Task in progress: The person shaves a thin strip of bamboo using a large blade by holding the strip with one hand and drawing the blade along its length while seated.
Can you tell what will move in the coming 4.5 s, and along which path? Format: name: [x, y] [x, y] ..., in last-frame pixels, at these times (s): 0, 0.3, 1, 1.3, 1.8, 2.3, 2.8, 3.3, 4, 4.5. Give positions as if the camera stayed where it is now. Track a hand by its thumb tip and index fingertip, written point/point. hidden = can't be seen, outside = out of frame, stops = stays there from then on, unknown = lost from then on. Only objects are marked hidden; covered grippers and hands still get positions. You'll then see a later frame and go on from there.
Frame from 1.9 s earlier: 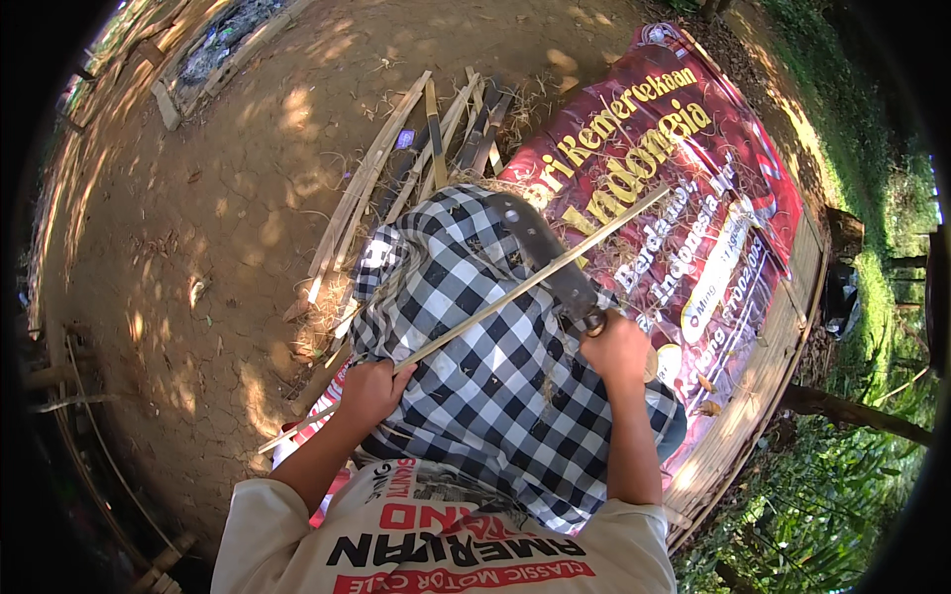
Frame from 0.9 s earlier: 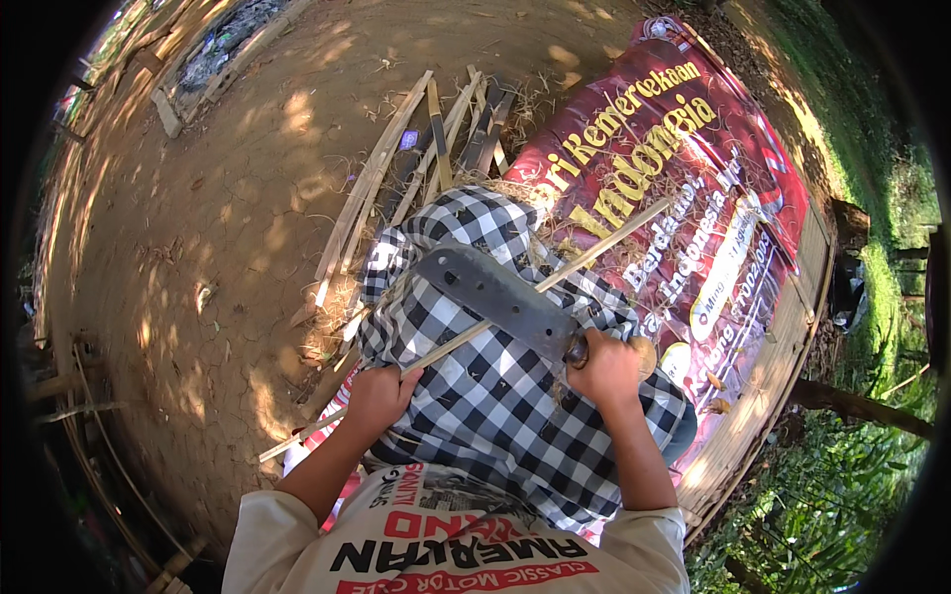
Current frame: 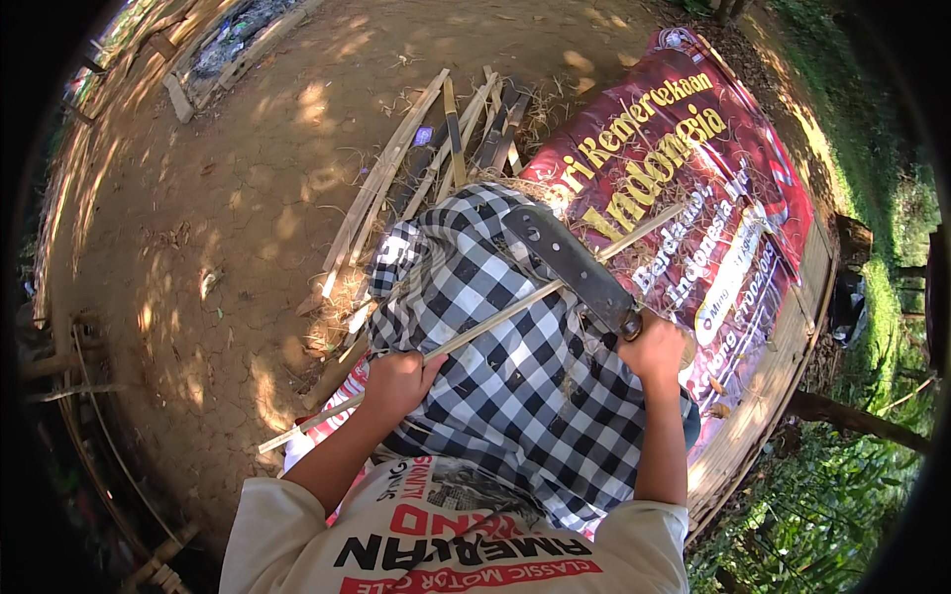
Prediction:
large blade with wooden handle: [590, 282] [548, 285] [589, 276] [546, 301] [640, 255] [691, 268] [547, 293] [589, 283] [634, 256] [569, 252]
thin bamboo strip: [487, 324] [493, 317] [494, 314] [497, 310] [505, 305] [507, 289] [489, 306] [500, 301] [502, 302] [495, 299]
left hand: [441, 358]/[413, 375] [439, 358]/[412, 373] [439, 354]/[416, 367] [436, 354]/[413, 365] [434, 352]/[412, 362] [424, 356]/[407, 362] [420, 362]/[402, 368] [421, 357]/[400, 365] stops
right hand: [621, 333]/[630, 328] [586, 339]/[595, 334] [615, 327]/[624, 322] [609, 336]/[620, 330] [665, 310]/[672, 306] [681, 332]/[689, 327] [591, 340]/[599, 325] [634, 321]/[645, 313] [664, 306]/[671, 298] [624, 299]/[631, 292]

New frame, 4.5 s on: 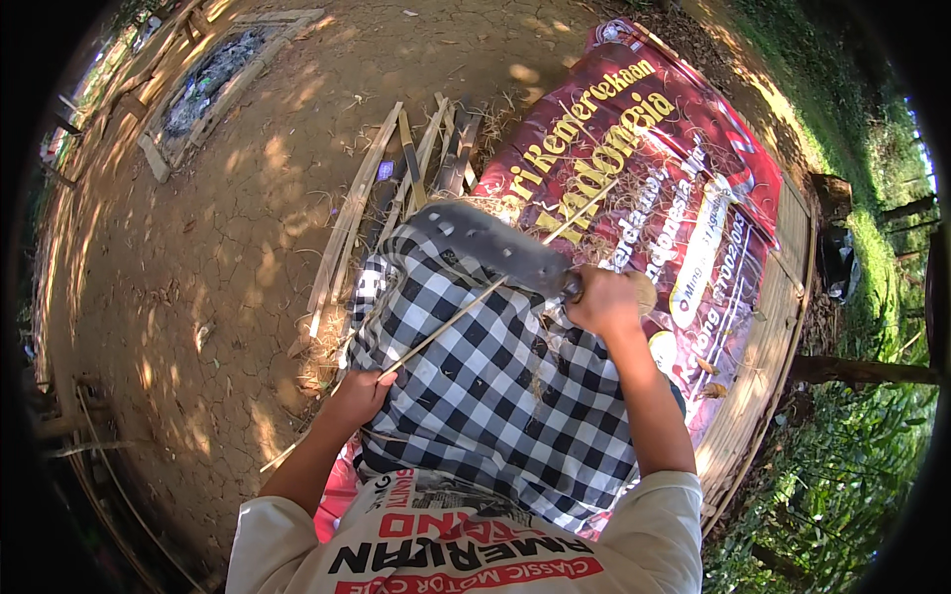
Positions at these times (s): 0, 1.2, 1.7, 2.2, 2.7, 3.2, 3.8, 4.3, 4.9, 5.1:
large blade with wooden handle: [522, 258] [613, 251] [675, 250] [480, 311] [504, 319] [685, 257] [521, 297] [622, 246] [641, 232] [599, 240]
thin bamboo strip: [458, 315] [460, 314] [463, 302] [455, 338] [451, 329] [472, 313] [448, 310] [461, 305] [462, 288] [470, 298]
left hand: [396, 375]/[381, 385] [397, 367]/[384, 378] [396, 367]/[381, 380] [393, 373]/[364, 395] [385, 375]/[362, 391] [387, 377]/[366, 391] [378, 369]/[356, 385] [379, 373]/[356, 391] stops
right hand: [583, 295]/[590, 288] [654, 298]/[663, 292] [672, 317]/[678, 312] [527, 345]/[536, 328] [555, 352]/[562, 341] [682, 312]/[687, 312] [576, 323]/[580, 311] [644, 293]/[649, 293] [650, 290]/[657, 283] [630, 294]/[634, 277]

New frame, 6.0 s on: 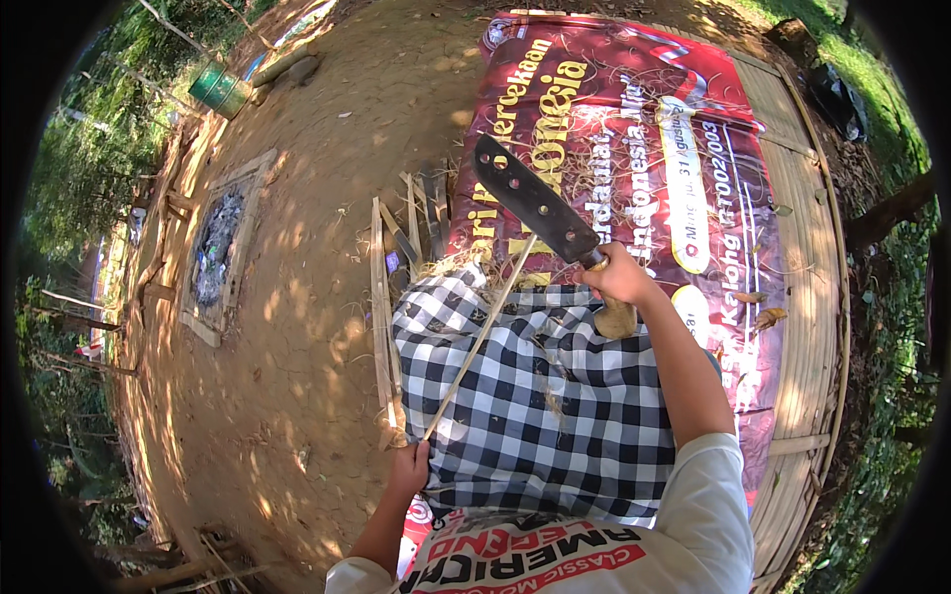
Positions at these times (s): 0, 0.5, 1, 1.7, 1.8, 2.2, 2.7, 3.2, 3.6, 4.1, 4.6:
large blade with wooden handle: [562, 227] [557, 221] [564, 249] [571, 247] [571, 242] [550, 275] [548, 286] [553, 284] [547, 303] [561, 322] [563, 304]
thin bamboo strip: [477, 345] [483, 340] [493, 356] [496, 365] [494, 362] [489, 369] [491, 369] [490, 366] [488, 366] [481, 362] [482, 378]
right hand: [578, 278]/[583, 269] [583, 278]/[584, 271] [598, 296]/[598, 287] [596, 305]/[597, 294] [589, 313]/[591, 301] [581, 324]/[583, 318] [581, 343]/[579, 337] [570, 358]/[568, 350] [568, 374]/[566, 367] [573, 392]/[574, 385] [585, 381]/[588, 359]

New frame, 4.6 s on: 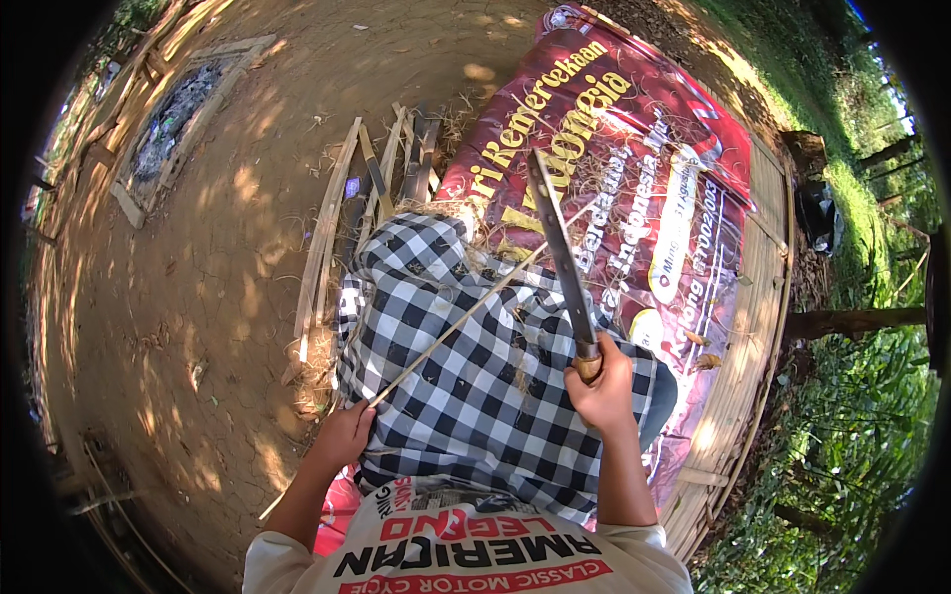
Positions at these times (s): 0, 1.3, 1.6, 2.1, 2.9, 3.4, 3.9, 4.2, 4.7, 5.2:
large blade with wooden handle: [572, 290] [522, 304] [531, 302] [441, 347] [511, 295] [543, 268] [704, 231] [690, 244] [505, 268] [624, 203]
thin bamboo strip: [443, 337] [452, 330] [456, 337] [456, 331] [457, 332] [465, 322] [446, 296] [446, 296] [440, 292] [448, 293]
left hand: [370, 410]/[371, 406] [388, 407]/[375, 418] [394, 405]/[379, 418] [393, 406]/[379, 418] [392, 403]/[376, 415] [392, 400]/[377, 411] [384, 394]/[375, 404] [378, 392]/[369, 408] [371, 385]/[356, 413] [375, 392]/[365, 412]
right hand: [573, 369]/[580, 348] [575, 325]/[582, 310] [586, 321]/[592, 306] [504, 362]/[511, 351] [570, 313]/[579, 306] [581, 312]/[589, 303] [703, 284]/[709, 285] [692, 302]/[698, 299] [543, 323]/[553, 303] [636, 258]/[640, 256]

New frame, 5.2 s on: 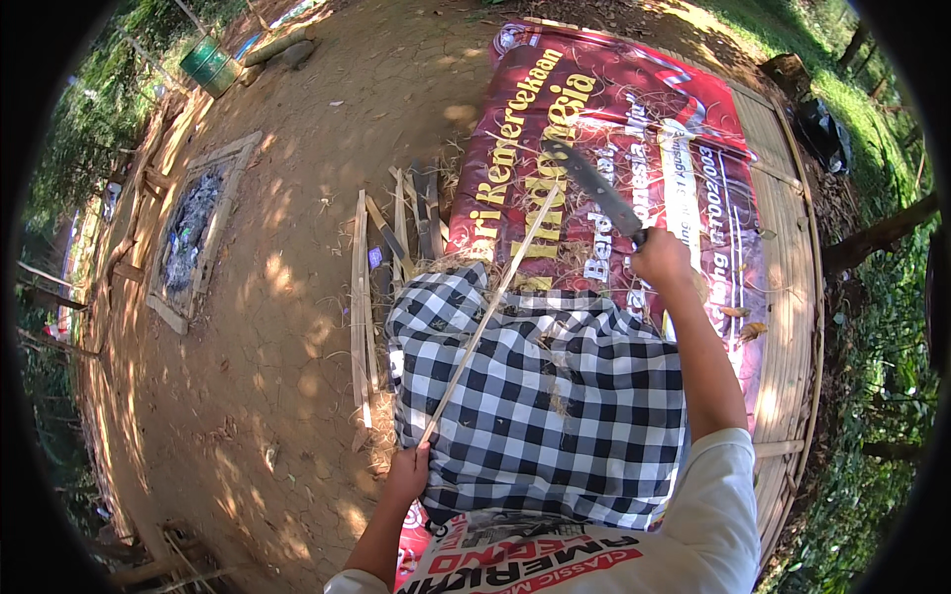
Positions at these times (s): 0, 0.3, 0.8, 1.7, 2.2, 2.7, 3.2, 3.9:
large blade with wooden handle: [612, 205] [656, 220] [485, 345] [500, 333] [510, 354] [554, 332] [536, 296] [584, 257]
thin bamboo strip: [475, 339] [479, 343] [470, 375] [475, 371] [483, 388] [489, 371] [482, 367] [498, 361]
right hand: [639, 255]/[644, 251] [669, 283]/[674, 277] [539, 355]/[542, 340] [563, 349]/[567, 333] [567, 354]/[569, 338] [610, 338]/[613, 325] [588, 316]/[591, 308] [628, 279]/[632, 271]

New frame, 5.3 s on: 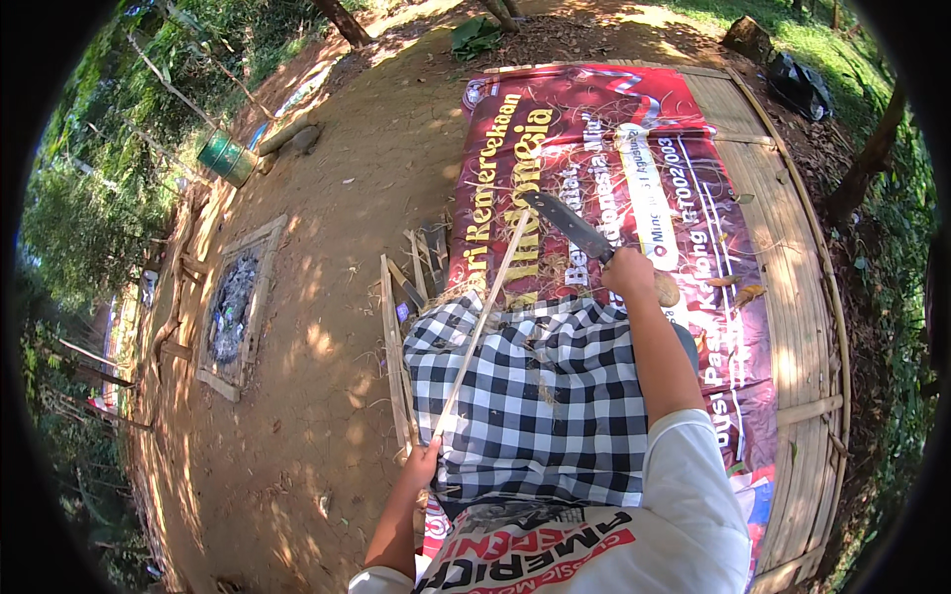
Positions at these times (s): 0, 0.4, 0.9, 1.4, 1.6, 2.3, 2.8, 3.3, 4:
large blade with wooden handle: [585, 238] [603, 231] [621, 233] [513, 266] [511, 310] [509, 314] [539, 275] [534, 273] [586, 219]
thin bamboo strip: [473, 342] [449, 340] [450, 348] [469, 344] [476, 357] [481, 358] [490, 361] [487, 360] [483, 349]
right hand: [610, 270]/[620, 267] [611, 266]/[617, 260] [623, 249]/[630, 249] [560, 291]/[563, 267] [558, 313]/[554, 290] [559, 318]/[556, 299] [578, 292]/[584, 274] [579, 288]/[582, 274] [609, 260]/[618, 252]

